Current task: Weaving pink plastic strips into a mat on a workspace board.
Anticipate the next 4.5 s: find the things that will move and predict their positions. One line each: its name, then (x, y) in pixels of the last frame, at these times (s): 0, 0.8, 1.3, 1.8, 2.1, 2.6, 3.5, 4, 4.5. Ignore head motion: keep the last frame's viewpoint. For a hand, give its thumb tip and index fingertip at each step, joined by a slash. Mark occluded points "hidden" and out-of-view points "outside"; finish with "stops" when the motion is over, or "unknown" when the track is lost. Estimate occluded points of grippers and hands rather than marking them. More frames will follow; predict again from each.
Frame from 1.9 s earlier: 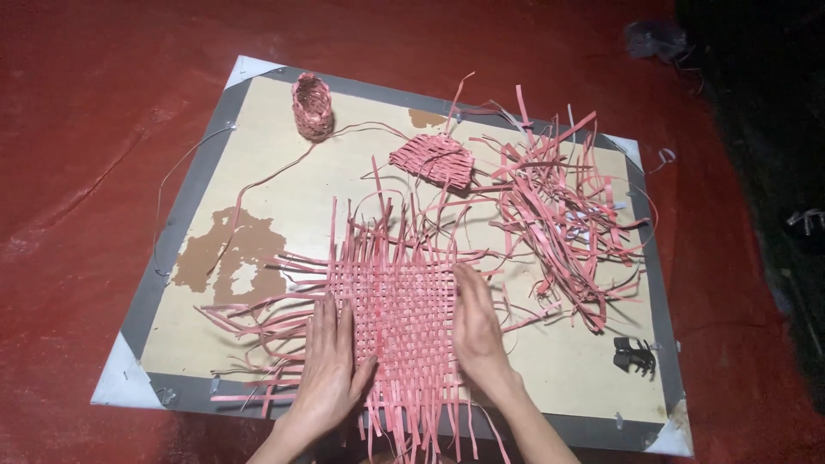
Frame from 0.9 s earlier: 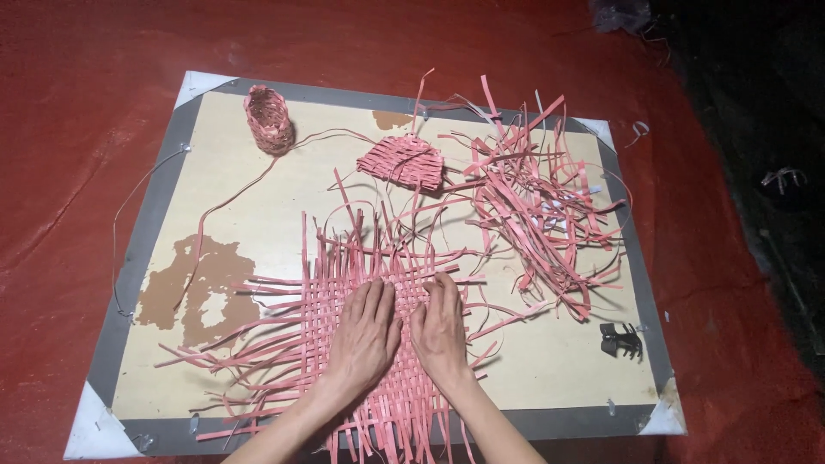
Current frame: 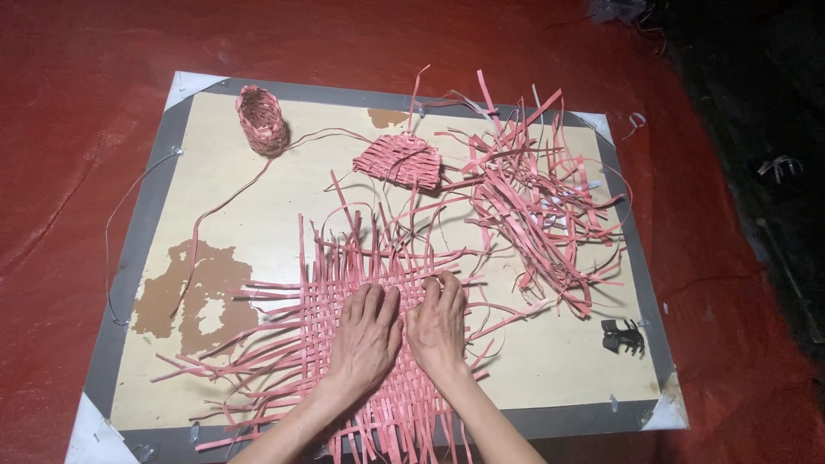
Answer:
pink woven mat with loose strip ends: (380, 347) (380, 344) (379, 343) (379, 344) (380, 343) (381, 342) (375, 345) (367, 342) (364, 339)
left hand: (401, 322)/(394, 288) (399, 322)/(391, 288) (401, 322)/(388, 285) (401, 322)/(387, 284) (398, 321)/(377, 279) (402, 321)/(379, 281) (356, 308)/(347, 277) (351, 312)/(329, 269) (351, 312)/(327, 271)
right hand: (416, 307)/(429, 281) (420, 296)/(419, 275) (422, 293)/(420, 274) (418, 290)/(416, 269) (414, 290)/(414, 271) (416, 293)/(415, 278) (393, 300)/(385, 269) (379, 301)/(379, 264) (384, 295)/(383, 265)

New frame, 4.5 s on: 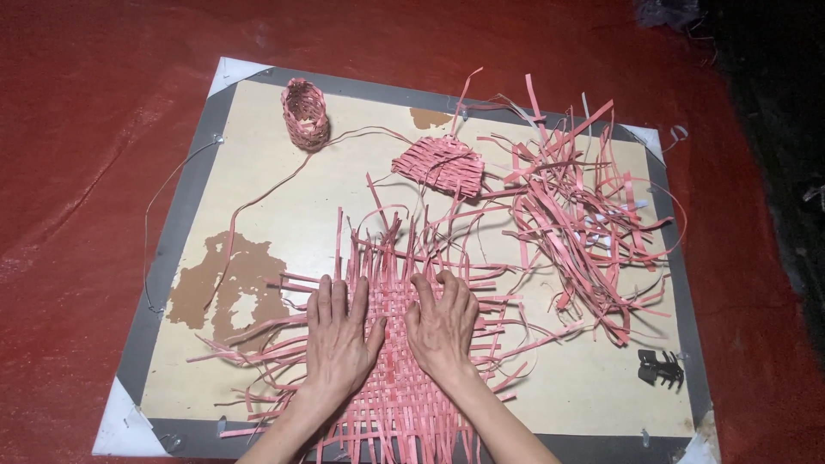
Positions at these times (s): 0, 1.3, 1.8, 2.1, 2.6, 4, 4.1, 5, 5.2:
left hand: (384, 320)/(363, 277) (383, 320)/(362, 278) (378, 292)/(372, 273) (378, 262)/(358, 248) (362, 255)/(365, 245) (350, 263)/(345, 235) (351, 276)/(337, 249) (408, 288)/(405, 265) (403, 287)/(406, 262)
right hand: (418, 306)/(420, 275) (419, 305)/(420, 279) (445, 308)/(436, 290) (432, 301)/(435, 276) (433, 299)/(440, 266) (433, 299)/(436, 271) (434, 298)/(436, 271) (436, 299)/(428, 269) (434, 298)/(424, 276)

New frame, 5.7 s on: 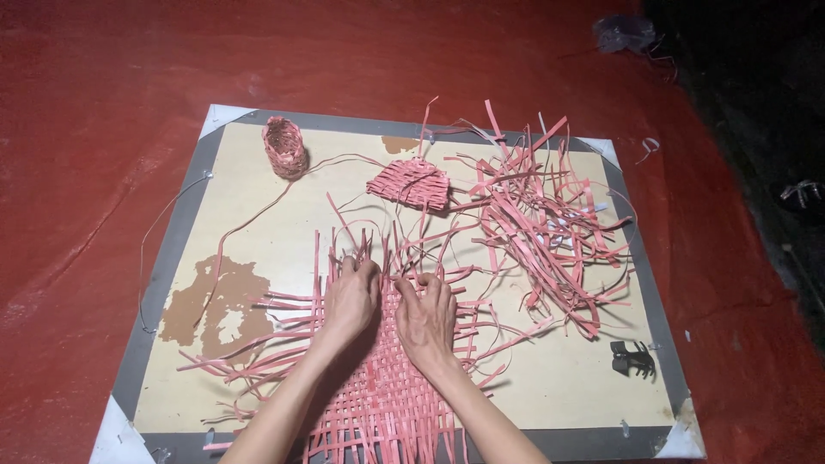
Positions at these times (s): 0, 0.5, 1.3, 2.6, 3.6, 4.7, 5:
left hand: (375, 280)/(379, 279) (374, 270)/(373, 274) (378, 269)/(374, 275) (412, 272)/(423, 265) (404, 288)/(408, 288) (399, 315)/(403, 302) (357, 317)/(367, 297)
right hand: (407, 302)/(398, 286) (404, 306)/(397, 295) (423, 315)/(434, 288) (447, 313)/(450, 276) (426, 302)/(423, 285) (426, 304)/(422, 300) (426, 306)/(421, 301)

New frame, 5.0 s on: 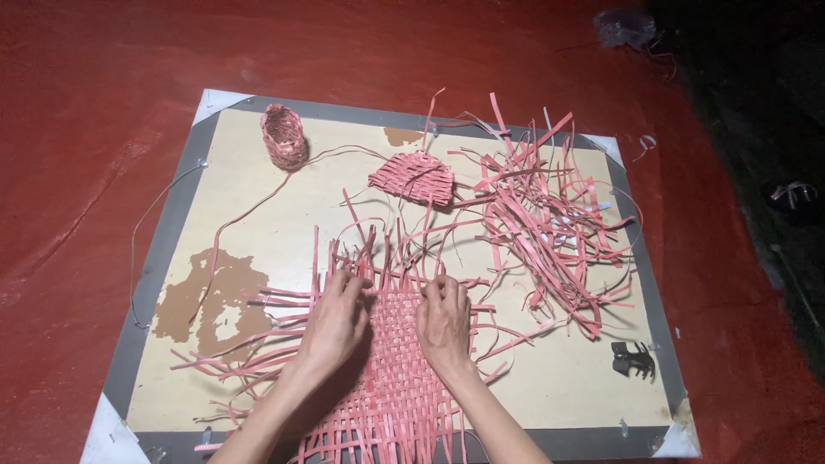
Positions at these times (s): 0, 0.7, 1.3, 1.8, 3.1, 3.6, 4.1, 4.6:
left hand: (359, 314)/(369, 294) (377, 332)/(364, 294) (378, 333)/(361, 296) (379, 331)/(361, 294) (379, 332)/(362, 296) (373, 311)/(368, 286) (368, 307)/(366, 281) (366, 296)/(368, 263)
right hand: (430, 303)/(424, 299) (424, 309)/(412, 300) (411, 310)/(402, 295) (407, 309)/(399, 294) unknown

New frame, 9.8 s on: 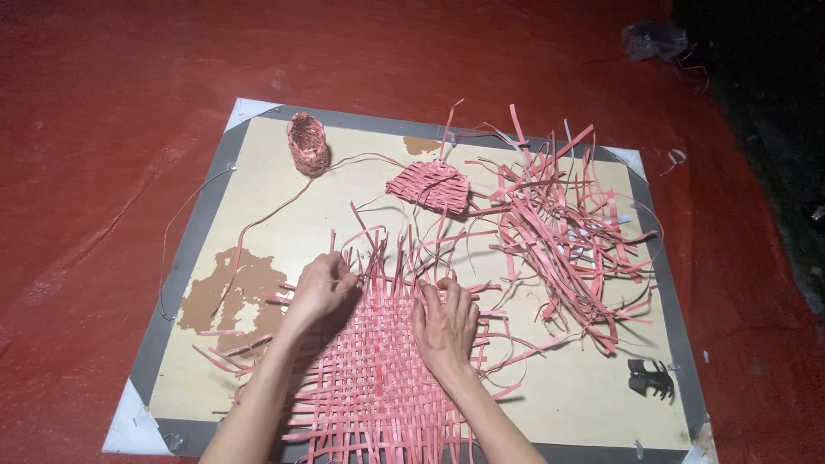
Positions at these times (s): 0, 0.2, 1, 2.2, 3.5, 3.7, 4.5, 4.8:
left hand: (354, 283)/(347, 286) (350, 279)/(352, 277) (359, 288)/(365, 289) (389, 298)/(395, 279) (387, 291)/(385, 292) (388, 291)/(385, 293) (384, 294)/(387, 294) (347, 294)/(355, 285)
right hand: (422, 305)/(423, 289) (422, 306)/(423, 289) (422, 306)/(425, 294) (422, 306)/(425, 293) (421, 306)/(427, 301) (423, 306)/(425, 299) (401, 303)/(399, 299) (398, 303)/(398, 298)

